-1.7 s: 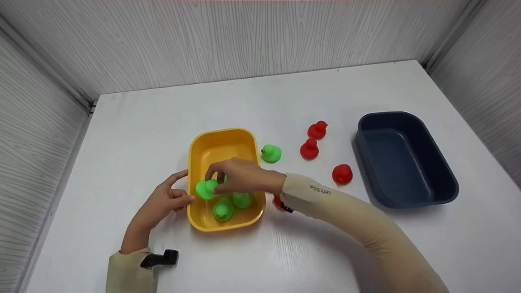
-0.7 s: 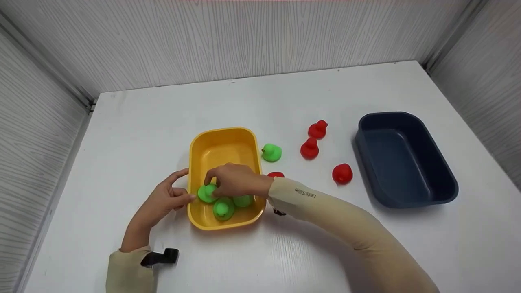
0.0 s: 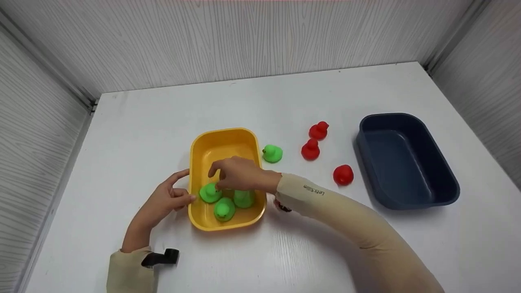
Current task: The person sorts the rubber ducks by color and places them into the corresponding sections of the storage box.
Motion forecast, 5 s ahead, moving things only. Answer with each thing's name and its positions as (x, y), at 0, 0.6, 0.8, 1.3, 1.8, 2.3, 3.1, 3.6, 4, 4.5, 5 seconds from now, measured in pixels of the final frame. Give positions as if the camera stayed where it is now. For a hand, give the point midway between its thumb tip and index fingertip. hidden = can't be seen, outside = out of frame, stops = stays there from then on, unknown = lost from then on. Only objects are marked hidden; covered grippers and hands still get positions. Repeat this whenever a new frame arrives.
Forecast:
green rubber duck: (273, 153) (273, 153) (273, 153) (273, 153) (273, 153) (273, 153) (275, 151) (284, 140) (279, 133) (264, 132) (249, 136)
right hand: (211, 179) (224, 160) (236, 148) (263, 139) (266, 144) (264, 148) (268, 145) (276, 134) (272, 127) (257, 127) (242, 131)

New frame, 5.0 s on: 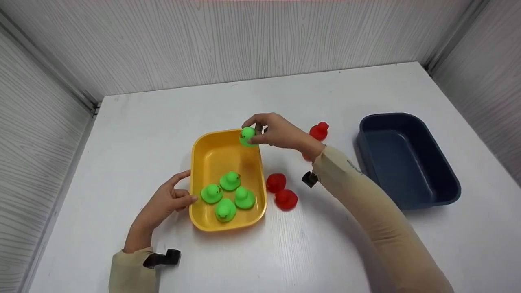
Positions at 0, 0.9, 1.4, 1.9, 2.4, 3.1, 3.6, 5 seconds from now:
green rubber duck: (249, 137) (240, 154) (244, 156) (245, 161) stops
left hand: (193, 180) (192, 181) (192, 181) (192, 181) (192, 181) (192, 181) (192, 181) (197, 150)
right hand: (242, 132) (233, 149) (237, 152) (237, 156) (239, 152) (248, 134) (280, 108) (439, 133)

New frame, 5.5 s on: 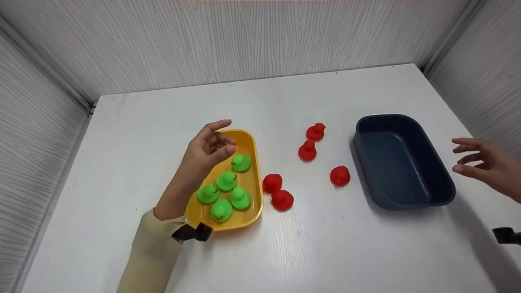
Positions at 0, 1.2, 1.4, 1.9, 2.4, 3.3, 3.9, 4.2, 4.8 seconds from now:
red rubber duck: (339, 176) (339, 176) (339, 176) (339, 176) (342, 175) (351, 161) (383, 152) (396, 164) (399, 176)
left hand: (232, 130) (349, 154) (354, 162) (348, 172) (342, 175) (349, 159) (379, 150) (392, 161) (397, 173)
right hand: (447, 148) (437, 171) (436, 170) (435, 166) stops

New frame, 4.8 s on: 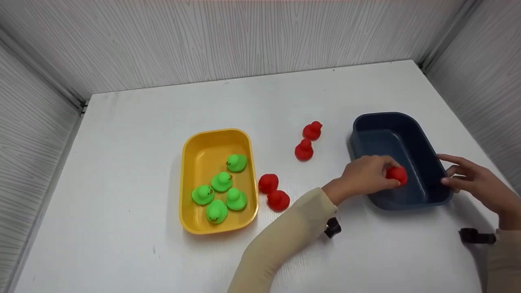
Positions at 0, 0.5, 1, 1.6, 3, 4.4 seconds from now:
red rubber duck: (396, 176) (388, 176) (386, 182) (384, 184) stops
left hand: (394, 173) (389, 173) (386, 178) (388, 180) (346, 133) (280, 176)

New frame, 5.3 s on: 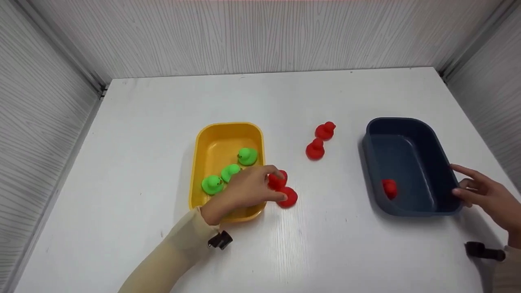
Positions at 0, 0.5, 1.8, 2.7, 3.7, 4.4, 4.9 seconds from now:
red rubber duck: (287, 198) (287, 198) (286, 197) (299, 193) (343, 169) (377, 161) (397, 155)
left hand: (281, 185) (284, 182) (282, 187) (291, 187) (336, 162) (370, 154) (389, 148)

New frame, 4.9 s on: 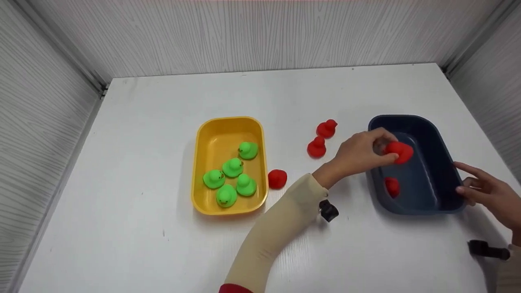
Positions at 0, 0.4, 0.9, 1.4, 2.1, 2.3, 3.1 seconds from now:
red rubber duck: (400, 153) (398, 158) (388, 156) (388, 157) (383, 156) stops
left hand: (391, 146) (394, 151) (385, 150) (386, 150) (385, 147) (382, 142) (363, 145)

